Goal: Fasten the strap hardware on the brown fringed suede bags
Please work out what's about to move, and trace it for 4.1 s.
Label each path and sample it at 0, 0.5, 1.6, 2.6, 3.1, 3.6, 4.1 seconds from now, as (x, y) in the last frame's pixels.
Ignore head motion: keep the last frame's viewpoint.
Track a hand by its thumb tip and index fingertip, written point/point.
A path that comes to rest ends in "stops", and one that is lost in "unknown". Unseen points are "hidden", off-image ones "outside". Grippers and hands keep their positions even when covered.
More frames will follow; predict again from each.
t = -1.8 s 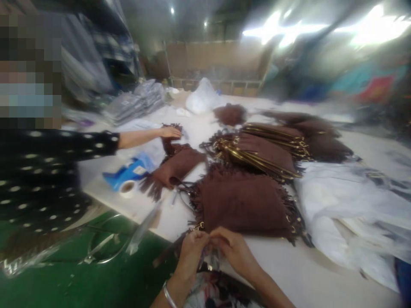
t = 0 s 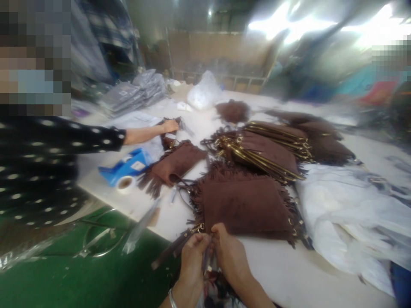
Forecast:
wrapped zipper pull tab: (210, 256) (211, 258) (211, 257) (214, 264) (215, 261) (209, 262) (206, 266)
left hand: (210, 237)/(208, 239) (210, 239)/(208, 241) (211, 245)/(209, 243) (211, 244)/(211, 247) (213, 244)/(211, 246) (209, 240)/(216, 249) (215, 247)/(215, 251)
right hand: (218, 238)/(214, 234) (219, 247)/(213, 246) (212, 251)/(211, 249) (213, 256)/(216, 252) (211, 256)/(211, 253) (207, 258)/(212, 257) (231, 240)/(230, 236)

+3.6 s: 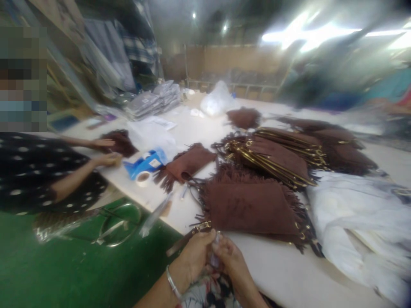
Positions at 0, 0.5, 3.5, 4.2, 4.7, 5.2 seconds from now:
translucent protective sleeve: hidden hidden hidden (389, 274) outside (270, 282)
wrapped zipper pull tab: (216, 251) (212, 253) hidden hidden (218, 230) (218, 230)
left hand: (216, 231)/(222, 240) (221, 238)/(222, 242) unknown
right hand: (214, 246)/(218, 248) (237, 234)/(237, 231) (364, 264)/(364, 266) (389, 272)/(379, 275) (320, 302)/(308, 306) (289, 281)/(274, 269)

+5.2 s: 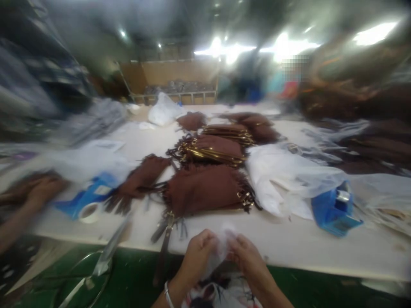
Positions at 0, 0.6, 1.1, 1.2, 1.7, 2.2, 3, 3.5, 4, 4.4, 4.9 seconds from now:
translucent protective sleeve: (221, 246) (164, 269) outside outside (123, 304) (126, 304) (135, 298) (145, 279) (148, 274) (139, 268) (152, 248)
brown wrist strap with gold clasp: (162, 257) (162, 257) (161, 245) (162, 250) (156, 266) (153, 266) (151, 269) (156, 258) (159, 250) (151, 249) (159, 239)
left hand: (216, 240)/(216, 245) (155, 286)/(150, 296) (138, 287)/(142, 286) (140, 285)/(137, 290) (119, 301)/outside (122, 300)/(129, 297) (131, 290)/(133, 298) (141, 276)/(145, 272) (152, 266)/(156, 263) (138, 268)/(142, 268) (156, 244)/(158, 245)
right hand: (230, 237)/(226, 235) (177, 244)/(181, 237) (149, 272)/(152, 265) (155, 267)/(159, 264) (145, 263)/(151, 265) (143, 260)/(150, 263) (143, 262)/(150, 261) (145, 259)/(150, 259) (148, 255)/(152, 261) (174, 224)/(167, 214) (171, 216)/(171, 215)

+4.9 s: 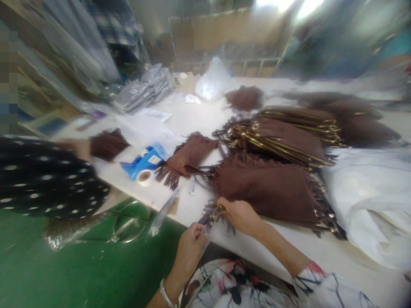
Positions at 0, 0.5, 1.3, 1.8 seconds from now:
translucent protective sleeve: (202, 235) (209, 233) (218, 216) (219, 212)
brown wrist strap with gold clasp: (207, 227) (213, 224) (221, 211) (220, 210)
left hand: (207, 234)/(208, 233) (211, 229)/(211, 227) (219, 209)/(220, 205) (221, 202)/(221, 197)
right hand: (224, 210)/(221, 207) (225, 206)/(224, 207) (231, 204)/(226, 206) (226, 203)/(225, 205)

